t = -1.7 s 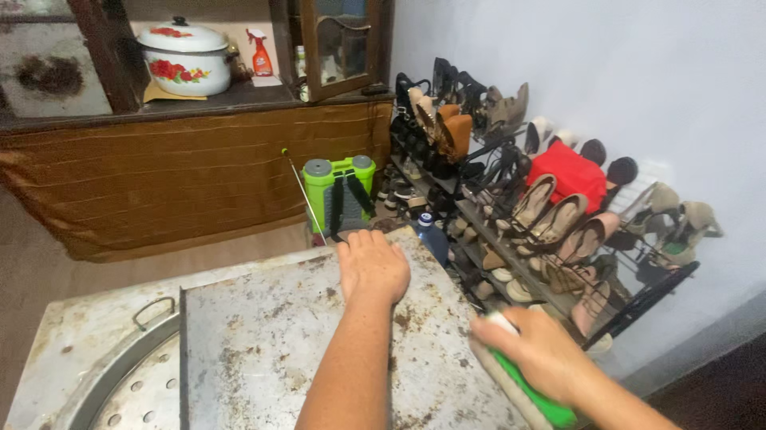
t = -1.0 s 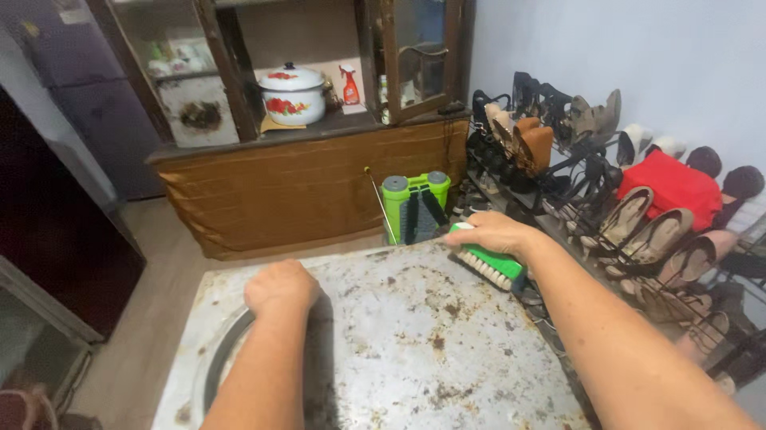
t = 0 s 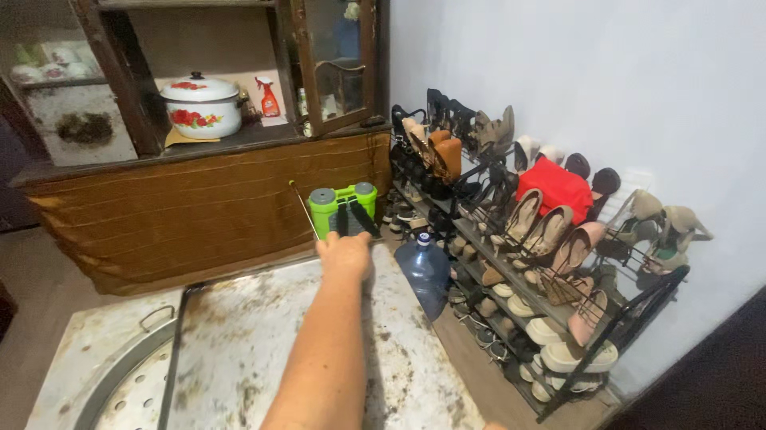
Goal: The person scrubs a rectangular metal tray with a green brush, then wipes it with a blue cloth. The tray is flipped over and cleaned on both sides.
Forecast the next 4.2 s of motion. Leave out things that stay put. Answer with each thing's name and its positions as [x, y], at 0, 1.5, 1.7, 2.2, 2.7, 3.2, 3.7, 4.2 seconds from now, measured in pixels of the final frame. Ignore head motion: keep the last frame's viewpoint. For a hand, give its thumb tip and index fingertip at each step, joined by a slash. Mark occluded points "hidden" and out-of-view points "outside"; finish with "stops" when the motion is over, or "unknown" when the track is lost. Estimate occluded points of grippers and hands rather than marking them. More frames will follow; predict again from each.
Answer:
rectangular metal tray: [323, 370] [333, 367] [342, 373] [332, 366] [331, 265] [340, 141] [347, 235] [335, 352]
green scrub brush: hidden [475, 374] [425, 287] [405, 273] [439, 145] [549, 134] [520, 258] [511, 372]
left hand: [358, 253]/[365, 244] [370, 263]/[349, 240] [367, 266]/[347, 241] [197, 288]/[181, 293] [109, 119]/[155, 152] [31, 30]/[90, 26] [118, 161]/[149, 198] [239, 345]/[224, 376]

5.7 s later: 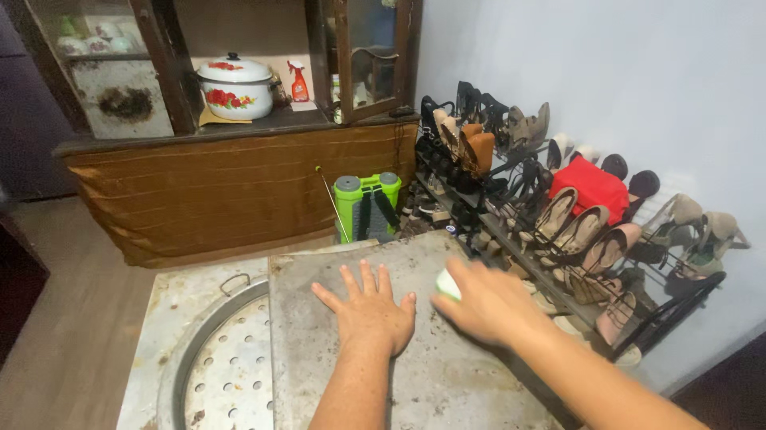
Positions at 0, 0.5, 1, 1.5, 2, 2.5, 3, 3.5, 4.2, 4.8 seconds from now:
rectangular metal tray: [395, 346] [382, 334] [372, 330] [379, 322] [389, 323] [386, 330] [388, 327] [378, 337] [391, 335] [388, 324]
green scrub brush: [461, 296] [424, 229] [366, 234] [287, 241] [255, 255] [403, 227] [302, 246] [375, 250] [530, 343] [462, 240]
left hand: [407, 296]/[379, 266] [376, 285]/[351, 260] [296, 270]/[256, 290] [307, 277]/[266, 293] [306, 277]/[278, 290] [307, 272]/[277, 293] [304, 274]/[271, 291] [303, 272]/[272, 293] [442, 286]/[412, 251] [434, 279]/[404, 249]
right hand: [436, 295]/[451, 263] [405, 234]/[429, 218] [342, 250]/[359, 228] [267, 264]/[281, 243] [241, 274]/[253, 247] [385, 242]/[394, 220] [284, 263]/[291, 236] [359, 262]/[369, 238] [508, 340]/[500, 293] [439, 235]/[444, 217]

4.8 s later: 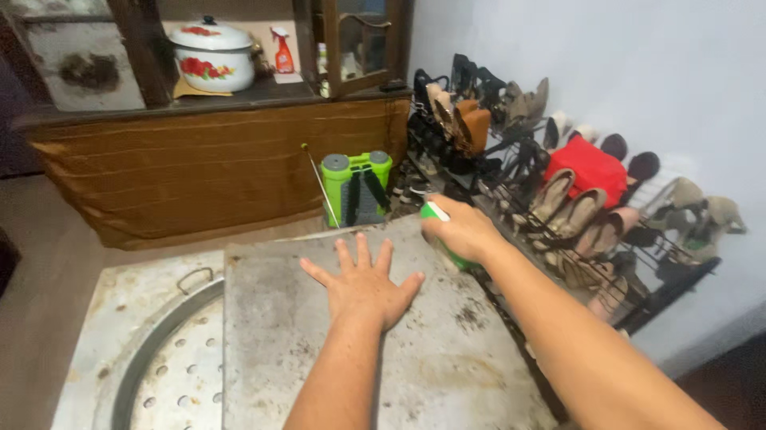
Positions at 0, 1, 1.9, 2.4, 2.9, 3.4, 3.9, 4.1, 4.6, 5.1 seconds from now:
rectangular metal tray: [365, 328] [354, 334] [362, 336] [358, 327] [356, 342] [363, 345] [353, 347] [349, 347] [361, 342] [354, 334]
green scrub brush: [450, 234] [450, 324] [526, 405] [441, 246] [551, 387] outside outside outside [492, 353] [402, 217]
left hand: [417, 279]/[385, 244] [397, 260]/[378, 233] [386, 259]/[378, 233] [384, 256]/[374, 232] [406, 283]/[378, 250] [411, 301]/[387, 263] unknown
right hand: [425, 228]/[430, 207] [425, 321]/[430, 283] [496, 404]/[486, 343] [418, 243]/[424, 218] [534, 423]/[500, 329] outside/[454, 424] outside/[496, 398] outside [466, 367]/[483, 337] [380, 228]/[400, 209]

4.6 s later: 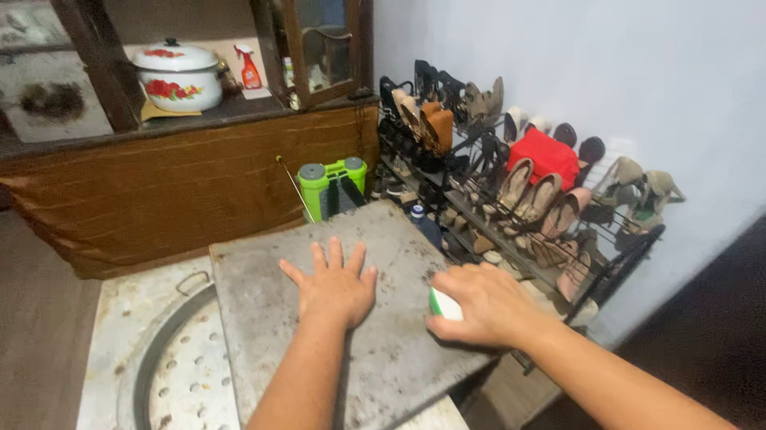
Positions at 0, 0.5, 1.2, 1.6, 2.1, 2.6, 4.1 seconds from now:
rectangular metal tray: [345, 317] [338, 309] [342, 306] [344, 305] [371, 301] [359, 314] [351, 302]
green scrub brush: [455, 308] [372, 206] [363, 214] [368, 213] [440, 220] [508, 312] [414, 282]
left hand: [370, 269]/[357, 245] [359, 268]/[346, 245] [352, 264]/[333, 242] [272, 260]/[257, 260] [270, 232]/[262, 247] [356, 209]/[340, 219] [324, 224]/[310, 206]
right hand: [434, 322]/[448, 297] [353, 216]/[370, 199] [345, 228]/[360, 213] [329, 205]/[348, 205] [397, 200]/[414, 204] [455, 280]/[483, 287] [393, 293]/[416, 274]

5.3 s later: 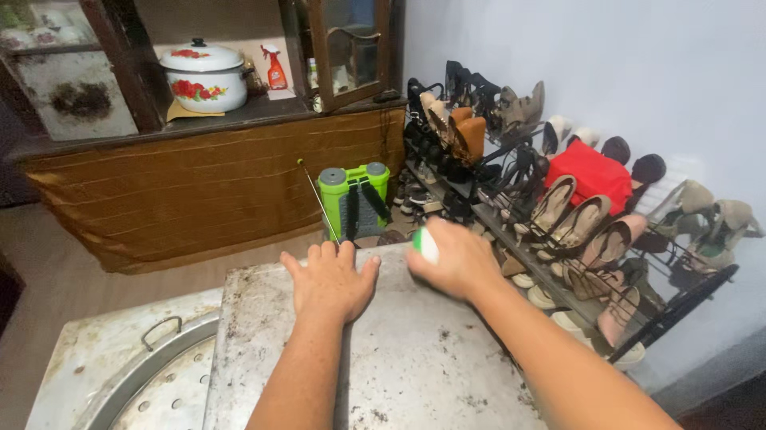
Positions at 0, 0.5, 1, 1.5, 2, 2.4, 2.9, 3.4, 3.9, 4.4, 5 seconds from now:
rectangular metal tray: [377, 364] [366, 364] [370, 361] [369, 354] [379, 352] [373, 356] [388, 364] [384, 359] [366, 352] [383, 351] [390, 362]
green scrub brush: [433, 251] [502, 393] [391, 227] [398, 235] [384, 286] [325, 319] outside [319, 248] [407, 232] [335, 236] [322, 271]
left hand: [372, 261]/[344, 252] [374, 257]/[347, 250] [378, 261]/[338, 250] [374, 262]/[332, 251] [291, 261]/[265, 245] [263, 261]/[259, 256] [264, 262]/[262, 257] [265, 262]/[262, 257] [263, 263]/[261, 258] [266, 267]/[263, 260] [270, 268]/[261, 263]
right hand: [412, 257]/[435, 247] [473, 397]/[485, 361] [364, 236]/[389, 229] [375, 228]/[394, 229] [356, 297]/[386, 282] [301, 331]/[331, 314] outside/[301, 425] [291, 258]/[323, 251] [386, 229]/[405, 224] [316, 234]/[335, 229] [307, 277]/[330, 261]

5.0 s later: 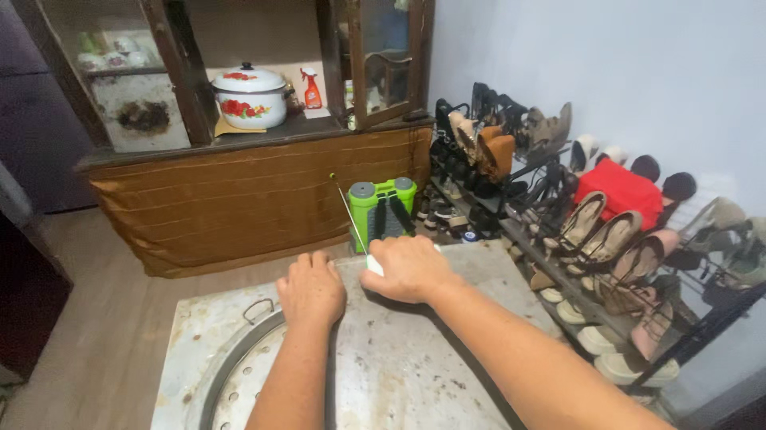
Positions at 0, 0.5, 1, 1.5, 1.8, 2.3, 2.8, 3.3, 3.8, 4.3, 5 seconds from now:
rectangular metal tray: [443, 352] [427, 348] [431, 365] [437, 353] [421, 348] [428, 354] [415, 349] [417, 344] [414, 344] [429, 350] [427, 359]
green scrub brush: [383, 268] [411, 267] [400, 293] [525, 318] [462, 228] [512, 301] [450, 231] [533, 324] [458, 237] [556, 328] [563, 353]
left hand: [335, 265]/[324, 261] [342, 265]/[305, 242] [323, 294]/[292, 269] [429, 277]/[398, 248] stops
right hand: [372, 272]/[389, 259] [391, 266]/[411, 259] [373, 310]/[401, 277] [502, 334]/[503, 277] [449, 235]/[462, 208] [492, 308]/[498, 262] [436, 238]/[454, 210] [512, 327]/[525, 279] [443, 244]/[462, 212] [527, 330]/[539, 283] [539, 357]/[540, 301]

